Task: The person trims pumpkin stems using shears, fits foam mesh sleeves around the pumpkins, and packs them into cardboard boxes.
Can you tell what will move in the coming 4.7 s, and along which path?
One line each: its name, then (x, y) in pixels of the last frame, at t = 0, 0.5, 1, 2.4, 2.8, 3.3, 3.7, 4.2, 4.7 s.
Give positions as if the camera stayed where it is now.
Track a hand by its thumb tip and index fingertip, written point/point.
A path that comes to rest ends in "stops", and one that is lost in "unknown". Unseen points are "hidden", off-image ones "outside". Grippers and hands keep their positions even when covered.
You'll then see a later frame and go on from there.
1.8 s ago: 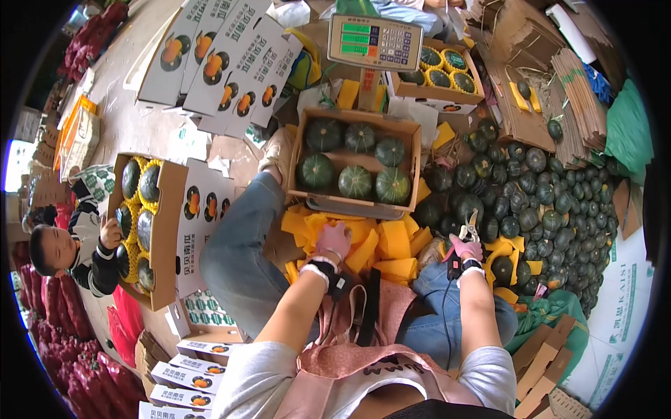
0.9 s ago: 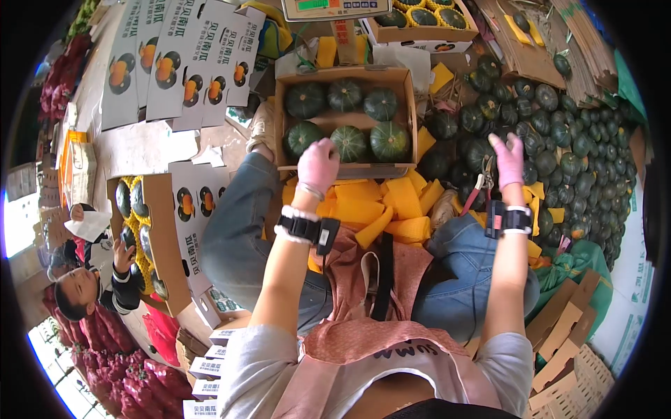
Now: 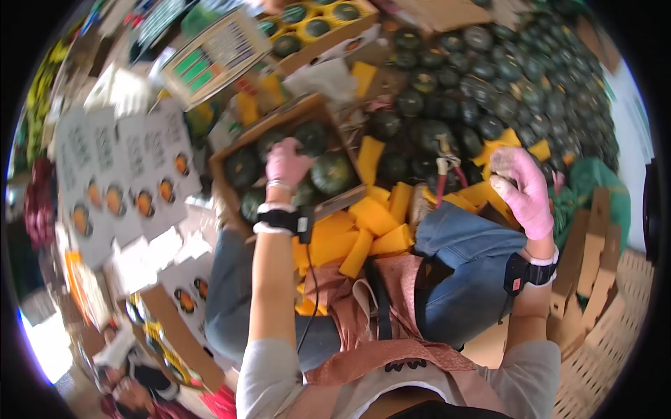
small dark green pumpkin: (310, 137) (314, 132) (448, 113) hidden hidden hidden hidden hidden hidden
speckled green pumpkin: hidden hidden hidden (485, 109) (308, 125) (305, 133) stops
yellow foam mesh sleeve: hidden hidden hidden hidden hidden hidden (326, 248) (324, 305) (298, 311)
left hand: (308, 158)/(299, 145) (332, 143)/(315, 112) (458, 126)/(453, 97) (487, 111)/(482, 102) (310, 122)/(303, 123) (350, 243)/(339, 231) (346, 256)/(340, 248) (320, 307)/(318, 294) (274, 315)/(286, 304)
right hand: (495, 181)/(497, 152) (572, 175)/(582, 171) (531, 172)/(538, 175) (515, 110)/(509, 82) (498, 150)/(495, 125) (458, 316)/(459, 278) (366, 305)/(373, 292) (328, 301)/(334, 300) (315, 302)/(297, 288)

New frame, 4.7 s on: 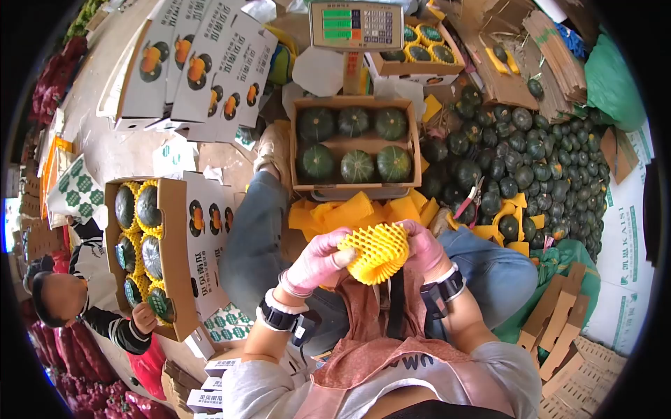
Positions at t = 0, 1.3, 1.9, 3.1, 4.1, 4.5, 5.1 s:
striped green pumpkin: (358, 166) (358, 166) (358, 166) (384, 164) (390, 161) (359, 159) (362, 161)
dark green pumpkin: (353, 122) (345, 127) (367, 124) stops
yellow foam mesh sleeve: (375, 251) (362, 300) (381, 252) (386, 164) (390, 160) (360, 160) (363, 161)
left hand: (350, 249)/(361, 243) (361, 298)/(372, 289) (369, 253)/(366, 236) (375, 148)/(376, 146) (377, 153)/(381, 146) (362, 178)/(361, 135) (396, 182)/(385, 179)
right hand: (397, 245)/(382, 229) (350, 142)/(339, 112) (393, 267)/(381, 231) (400, 152)/(401, 149) (406, 158)/(406, 150) (386, 153)/(389, 150) (419, 206)/(424, 205)

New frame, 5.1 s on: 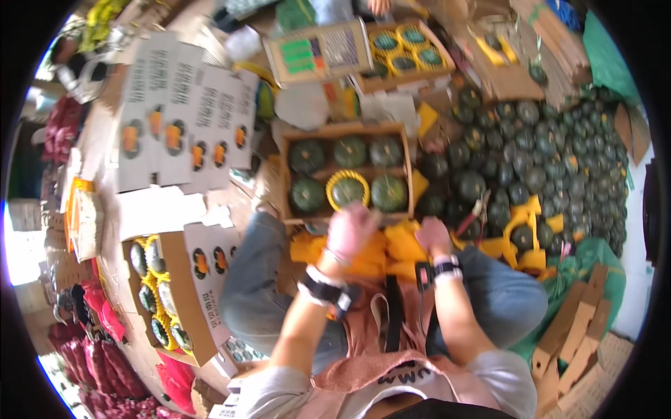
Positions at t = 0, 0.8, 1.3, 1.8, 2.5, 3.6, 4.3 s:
dark green pumpkin: (349, 152) (349, 152) (349, 152) (349, 152) (349, 152) (338, 158) (343, 195)
yellow foam mesh sleeve: hidden (398, 260) (401, 292) (392, 298) (361, 336) (350, 173) (344, 193)
left hand: (378, 217)/(367, 215) (386, 288)/(383, 277) (387, 314)/(396, 302) (388, 327)/(388, 312) (344, 319)/(359, 321) (333, 152)/(329, 151) (320, 180)/(318, 182)
right hand: (418, 230)/(424, 228) (408, 283)/(421, 273) (417, 312)/(410, 297) (391, 301)/(397, 291) (382, 351)/(366, 347) (360, 165)/(358, 162) (357, 172)/(360, 166)

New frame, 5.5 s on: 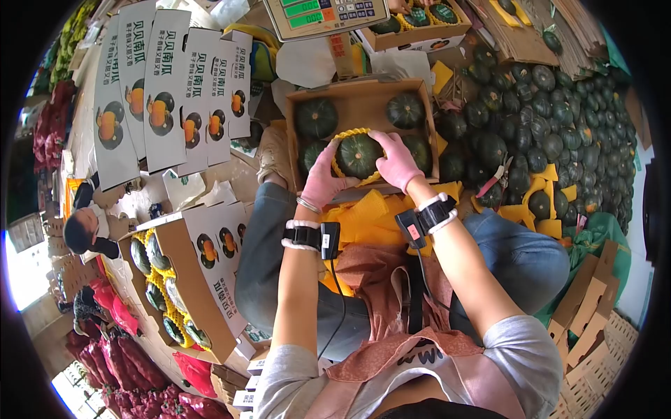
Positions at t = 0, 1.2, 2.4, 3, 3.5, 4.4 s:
dark green pumpkin: (359, 155) (361, 114) stops
yellow foam mesh sleeve: (358, 156) (361, 115) stops
yellow foam mesh sleeve: hidden (387, 220) (412, 269) (426, 279) (418, 314) (412, 165)
left hand: (360, 183)/(341, 138) (379, 224)/(364, 217) (393, 281)/(404, 270) (420, 287)/(417, 284) (394, 288)/(413, 292) (413, 142)/(408, 139)
right hand: (379, 160)/(373, 133) (409, 213)/(408, 225) (419, 260)/(418, 242) (424, 272)/(418, 263) (448, 299)/(427, 293) (428, 155)/(421, 154)

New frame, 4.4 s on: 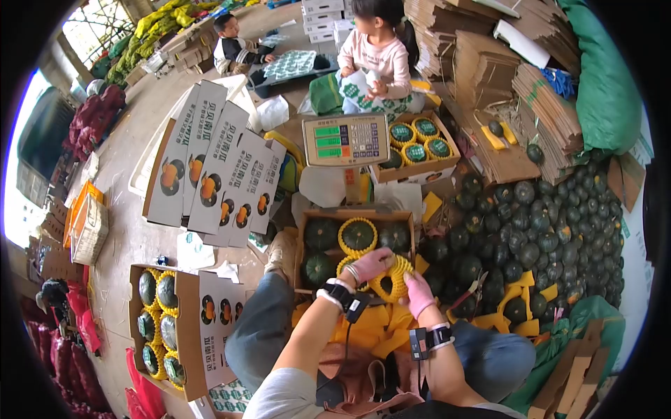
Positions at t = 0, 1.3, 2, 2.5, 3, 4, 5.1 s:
yellowish green pumpkin: (393, 279) (362, 276) (365, 276) (365, 270) (366, 274) (385, 260) (392, 273)
yellow foam mesh sleeve: (391, 279) (363, 279) (365, 276) (365, 267) (366, 273) (381, 259) (393, 273)
left hand: (393, 261)/(391, 258) (353, 272)/(351, 264) (352, 266)/(350, 259) (346, 251)/(346, 253) (349, 253)/(342, 248) (361, 269)/(360, 257) (385, 337)/(382, 332)
right hand: (405, 272)/(400, 271) (378, 268)/(380, 265) (380, 265)/(383, 260) (381, 249)/(382, 250) (387, 253)/(390, 255) (374, 275)/(393, 240) (418, 264)/(417, 258)

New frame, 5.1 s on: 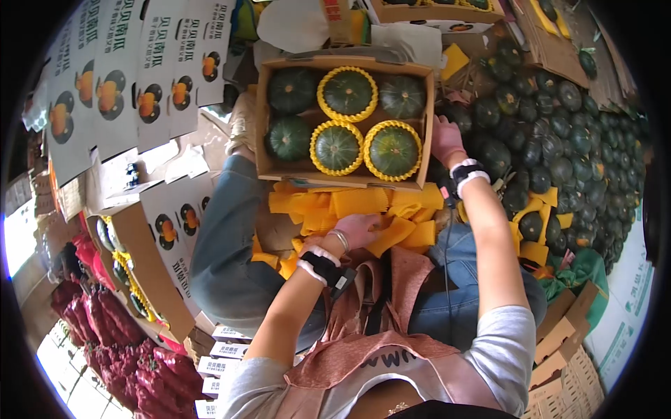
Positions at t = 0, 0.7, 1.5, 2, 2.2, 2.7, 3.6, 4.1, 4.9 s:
speckled green pumpkin: (403, 96) (403, 96) (403, 96) (403, 96) (403, 96) (366, 135) (329, 146) (329, 143) (399, 95)
yellow foam mesh sleeve: (390, 234) (407, 273) (371, 323) (363, 318) (407, 143) (370, 130) (329, 146) (327, 146) (393, 92)
left hand: (382, 235)/(379, 225) (381, 290)/(379, 282) (365, 332)/(358, 324) (340, 275)/(373, 270) (390, 140)/(385, 135) (365, 100)/(362, 96) (298, 131)/(293, 118) (312, 149)/(309, 122) (362, 112)/(343, 75)
right hand: (431, 137)/(431, 128) (410, 280)/(430, 278) (374, 313)/(367, 295) (398, 317)/(379, 293) (434, 141)/(425, 140) (389, 124)/(395, 113) (358, 122)/(362, 114) (350, 147)/(349, 122) (391, 111)/(386, 79)

